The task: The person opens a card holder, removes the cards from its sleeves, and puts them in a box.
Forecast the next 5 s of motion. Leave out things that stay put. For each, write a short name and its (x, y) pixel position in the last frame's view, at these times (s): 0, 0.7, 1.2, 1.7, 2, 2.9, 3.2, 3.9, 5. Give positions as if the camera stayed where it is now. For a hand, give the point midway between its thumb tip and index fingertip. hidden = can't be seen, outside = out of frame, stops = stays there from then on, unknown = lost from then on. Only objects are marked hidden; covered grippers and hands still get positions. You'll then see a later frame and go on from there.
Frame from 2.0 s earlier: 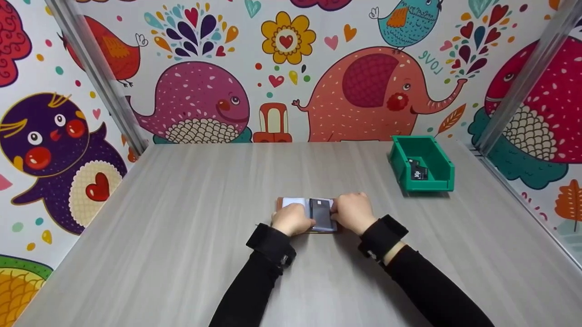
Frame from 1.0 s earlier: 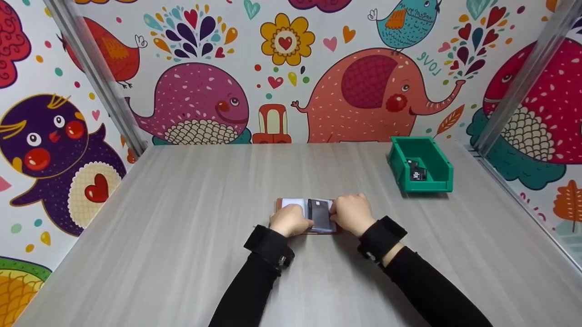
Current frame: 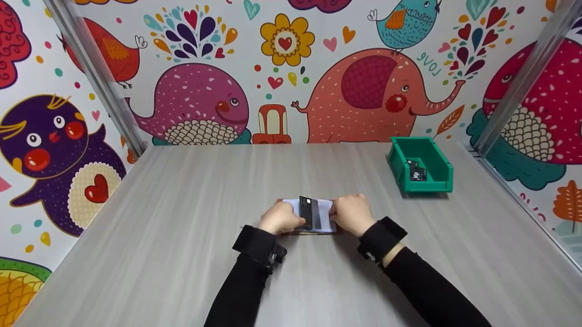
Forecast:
black chip card: (309, 213) (305, 211) (303, 209) (302, 204) (304, 204) (311, 201) (314, 200) (315, 198) (332, 192)
left hand: (299, 227) (296, 225) (291, 223) (291, 220) (292, 220) (299, 218) (299, 219) (303, 218) (286, 216)
right hand: (330, 221) (330, 222) (331, 221) (331, 219) (331, 218) (324, 219) (323, 220) (327, 217) (346, 210)

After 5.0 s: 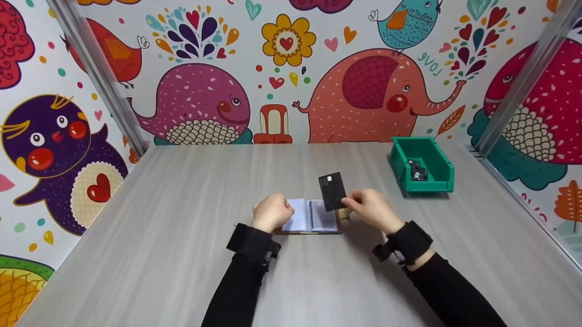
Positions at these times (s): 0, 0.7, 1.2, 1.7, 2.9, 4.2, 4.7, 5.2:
black chip card: (333, 192) (372, 178) (403, 168) (420, 164) (425, 162) (418, 170) stops
right hand: (347, 209) (385, 196) (413, 186) (430, 179) (434, 177) (426, 172) (408, 175) (377, 182)

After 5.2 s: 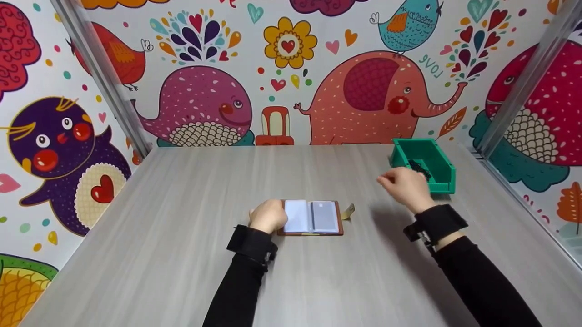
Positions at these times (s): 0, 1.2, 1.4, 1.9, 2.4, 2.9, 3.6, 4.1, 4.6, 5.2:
right hand: (378, 184) (336, 205) (334, 206) (332, 207) (331, 210) (331, 211) (330, 213) (329, 217) stops

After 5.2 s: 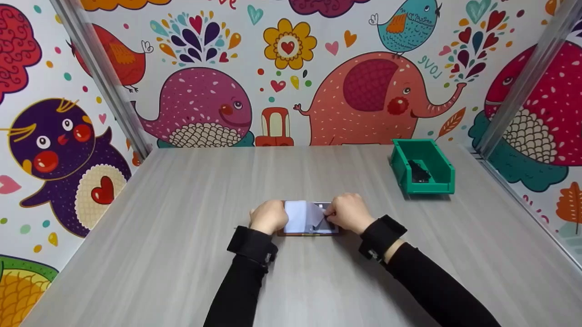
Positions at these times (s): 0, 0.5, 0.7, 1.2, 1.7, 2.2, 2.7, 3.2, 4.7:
left hand: (282, 219) (299, 217) (307, 219) (318, 225) (318, 228) (316, 228) (311, 226) (309, 225) (287, 220)

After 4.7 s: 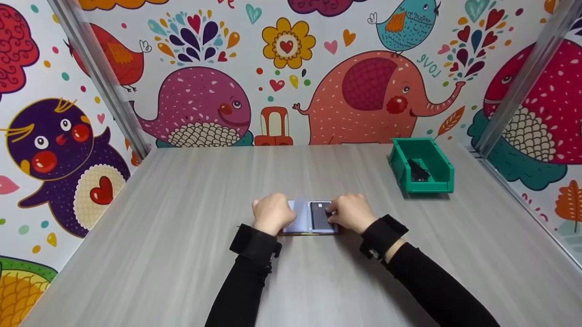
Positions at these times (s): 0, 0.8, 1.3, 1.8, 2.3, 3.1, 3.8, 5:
left hand: (287, 219) (282, 223) (282, 224) (282, 224) (281, 223) (282, 223) (282, 222) (300, 222)

